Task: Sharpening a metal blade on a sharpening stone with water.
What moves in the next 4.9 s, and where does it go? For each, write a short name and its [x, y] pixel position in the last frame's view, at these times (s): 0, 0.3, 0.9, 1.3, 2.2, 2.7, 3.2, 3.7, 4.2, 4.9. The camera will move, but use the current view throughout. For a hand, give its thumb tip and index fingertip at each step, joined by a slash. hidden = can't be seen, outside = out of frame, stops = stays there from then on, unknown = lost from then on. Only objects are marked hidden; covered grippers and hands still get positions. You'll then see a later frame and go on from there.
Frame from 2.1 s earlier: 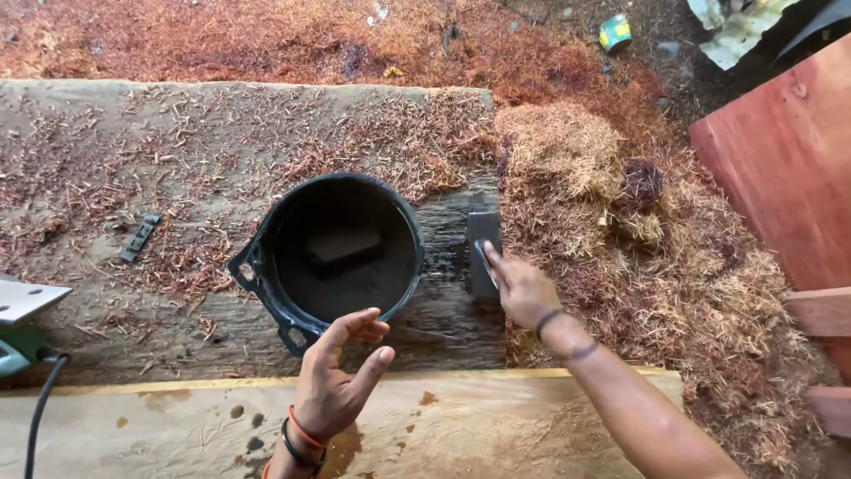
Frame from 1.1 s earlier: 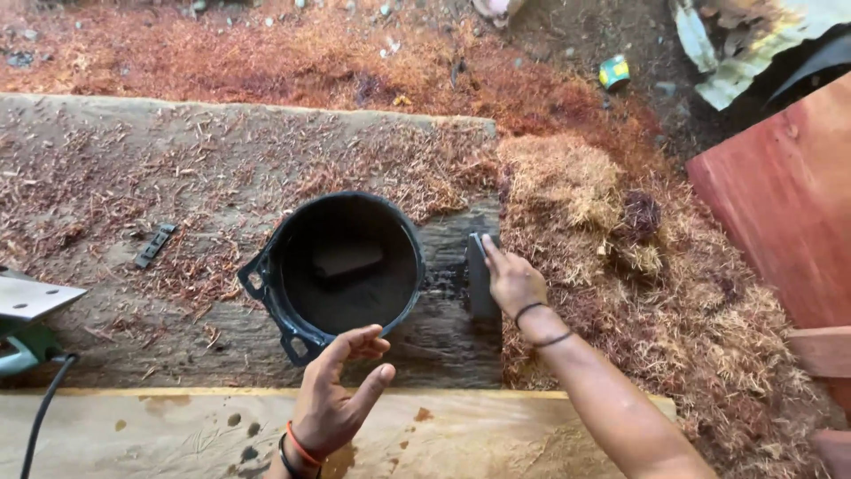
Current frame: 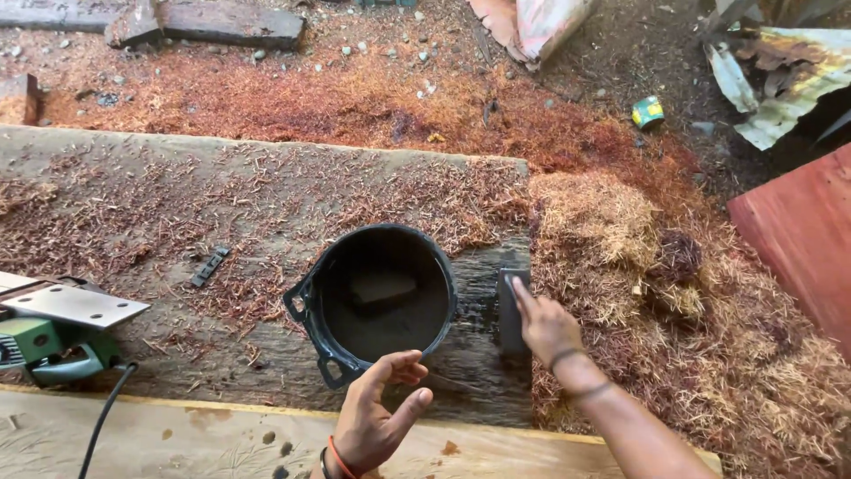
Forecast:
slotted metal planer blade: [515, 293] [517, 324] [516, 292] [519, 287] [522, 330] [517, 294] [515, 294] [521, 256] [515, 307] [471, 389]
left hand: [428, 394]/[417, 355] [428, 392]/[417, 354] [430, 395]/[419, 356] [431, 392]/[419, 351] [428, 382]/[418, 344] [428, 381]/[418, 342] [428, 382]/[415, 341] [425, 380]/[411, 341] [451, 366]/[431, 313] [451, 403]/[449, 404]
right hand: [519, 306]/[515, 283] [524, 326]/[518, 299] [525, 303]/[521, 279] [526, 305]/[524, 278] [529, 337]/[525, 310] [524, 309]/[521, 283] [522, 309]/[519, 283] [528, 264]/[527, 241] [535, 303]/[521, 306] [520, 389]/[485, 391]

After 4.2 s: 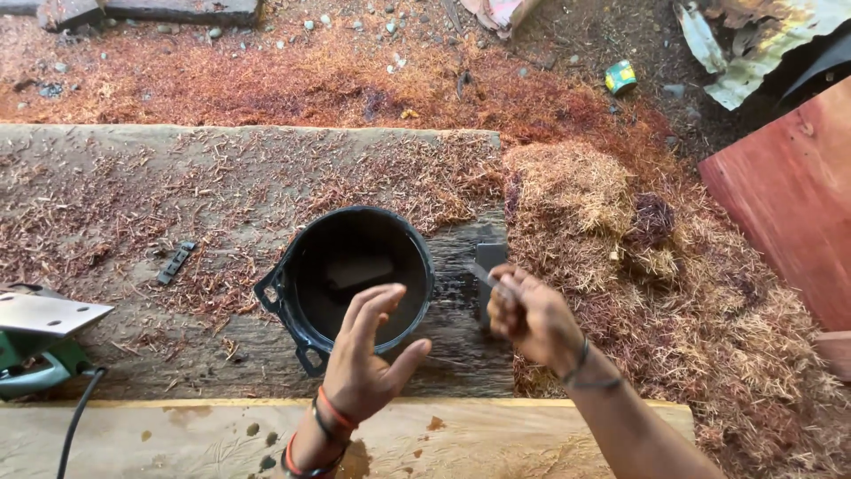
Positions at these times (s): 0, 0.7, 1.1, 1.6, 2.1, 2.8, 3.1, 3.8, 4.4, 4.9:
slotted metal planer blade: [489, 281] [447, 363] [466, 371] [460, 384] [460, 385] [461, 384] [461, 385] [456, 397] [459, 412] [459, 415]
left hand: [424, 342]/[401, 291] [427, 378]/[426, 380] [429, 394]/[436, 384] [422, 397]/[434, 375] [425, 397]/[436, 374] [424, 399]/[435, 376] [424, 399]/[435, 376] [428, 397]/[441, 377] [420, 392]/[435, 391] [442, 423]/[460, 423]
right hand: [510, 275]/[496, 278] [494, 360]/[460, 364] [476, 371]/[463, 377] [471, 381]/[458, 384] [468, 381]/[456, 383] [471, 382]/[459, 382] [471, 382]/[460, 385] [464, 395]/[453, 393] [464, 416]/[451, 413] [479, 426]/[455, 347]

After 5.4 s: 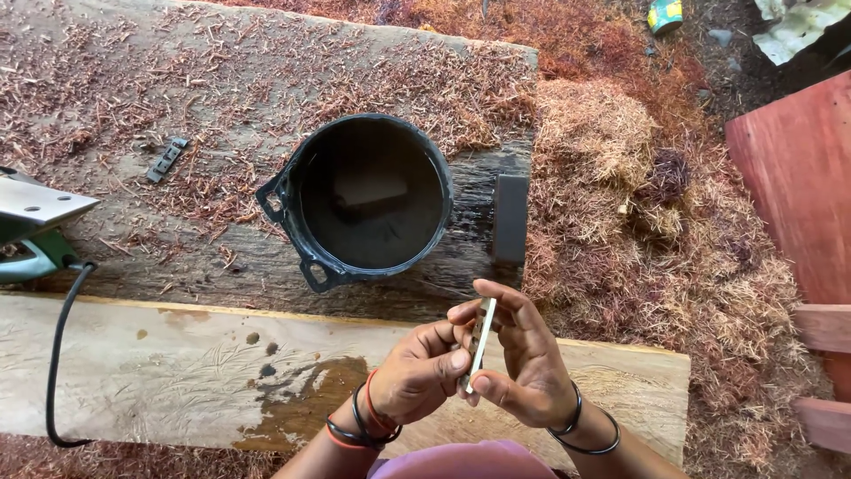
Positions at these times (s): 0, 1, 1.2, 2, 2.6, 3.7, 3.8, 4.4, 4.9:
slotted metal planer blade: [480, 345] [481, 349] [482, 351] [483, 354] [480, 344] [475, 343] [475, 343] [464, 332] [522, 259]
left hand: [460, 351]/[468, 355] [461, 355]/[471, 356] [460, 354]/[470, 356] [461, 358]/[472, 358] [459, 351]/[471, 347] [454, 350]/[465, 346] [453, 350]/[465, 346] [449, 345]/[468, 343] [394, 229]/[376, 218]
right hand: [481, 379]/[481, 283] [492, 343]/[482, 296] [495, 342]/[481, 299] [511, 319]/[485, 302] [493, 341]/[479, 286] [478, 376]/[480, 283] [477, 378]/[480, 283] [455, 393]/[478, 281] [508, 283]/[545, 237]

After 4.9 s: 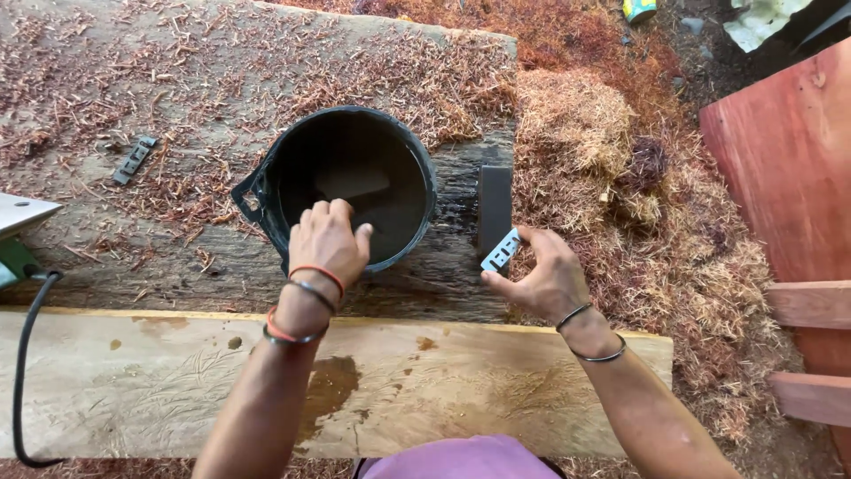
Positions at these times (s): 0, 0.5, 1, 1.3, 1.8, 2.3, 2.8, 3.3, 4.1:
slotted metal planer blade: [501, 251] [495, 259] [493, 240] [494, 221] [501, 209] [488, 242] [499, 208] [496, 233] [496, 213]
left hand: [371, 226]/[351, 215] [480, 236]/[480, 229] [472, 245]/[466, 215] [420, 240]/[412, 209] [381, 250]/[373, 220] [377, 252]/[367, 221] stops
right hand: [488, 276]/[523, 229] [480, 279]/[514, 242] [476, 259]/[509, 223] [479, 238]/[515, 207] [487, 226]/[522, 194] [473, 261]/[507, 226] [481, 225]/[518, 200] [482, 251]/[515, 214] [481, 230]/[518, 194]

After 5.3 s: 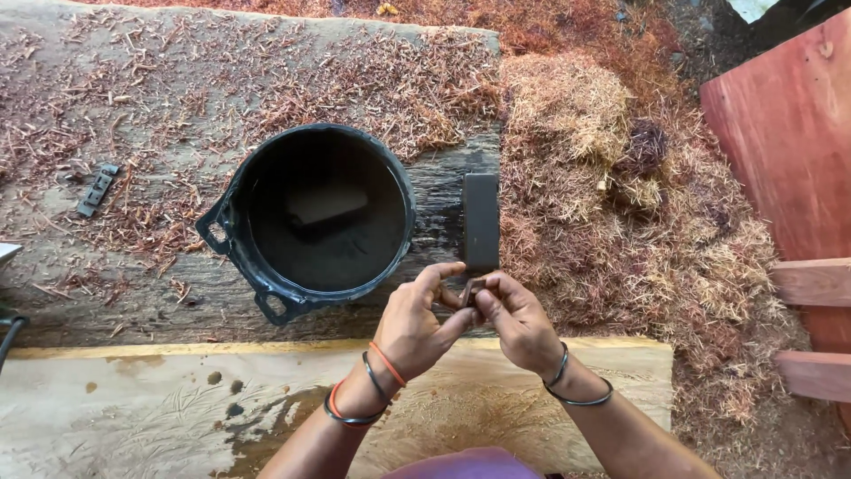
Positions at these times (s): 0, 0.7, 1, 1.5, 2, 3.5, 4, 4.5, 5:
slotted metal planer blade: [469, 294] [492, 259] [495, 260] [490, 237] [485, 208] [484, 253] [481, 226] [478, 197] [477, 193]
left hand: [473, 313]/[461, 265] [446, 327]/[425, 281] [443, 325]/[423, 282] [436, 327]/[419, 285] [428, 326]/[411, 282] [407, 322]/[391, 280] [407, 321]/[390, 278] [413, 321]/[395, 277] [416, 323]/[397, 277]
right hand: [484, 296]/[471, 298] [496, 244]/[500, 256] [497, 257]/[494, 234] [492, 242]/[484, 213] [488, 220]/[478, 194] [487, 264]/[480, 235] [483, 241]/[476, 210] [480, 206]/[474, 180] [480, 202]/[474, 176]

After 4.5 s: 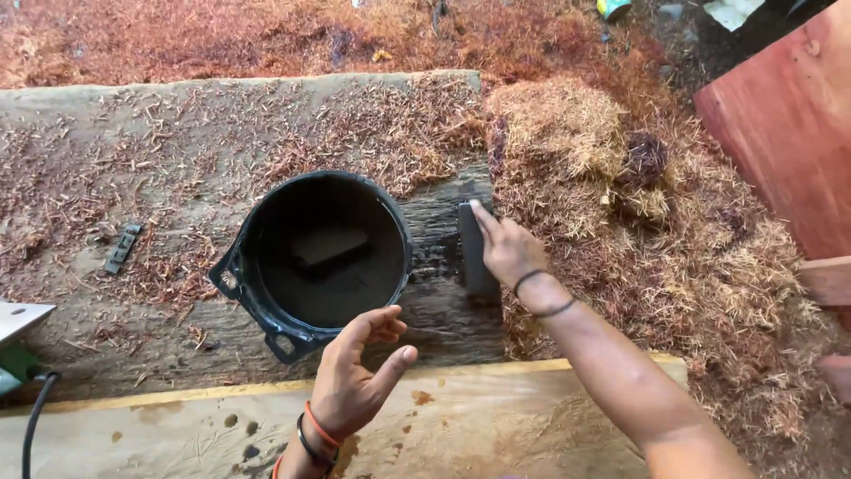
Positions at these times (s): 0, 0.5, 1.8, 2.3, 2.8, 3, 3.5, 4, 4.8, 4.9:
slotted metal planer blade: [479, 220] [479, 215] [443, 327] [443, 328] [440, 332] [436, 335] [429, 347] [420, 363] [432, 350] [434, 355]
left hand: [413, 347]/[394, 306] [416, 349]/[396, 305] [402, 354]/[413, 324] [400, 352]/[413, 322] [400, 351]/[411, 322] [401, 351]/[412, 322] [402, 349]/[412, 323] [399, 346]/[412, 324] [423, 381]/[418, 355] [428, 374]/[420, 360]
right hand: [482, 228]/[473, 204] [483, 223]/[474, 199] [451, 354]/[444, 333] [447, 353]/[441, 334] [444, 358]/[435, 337] [440, 362]/[432, 341] [434, 375]/[421, 348] [424, 391]/[417, 372] [424, 382]/[428, 366] [426, 386]/[429, 361]

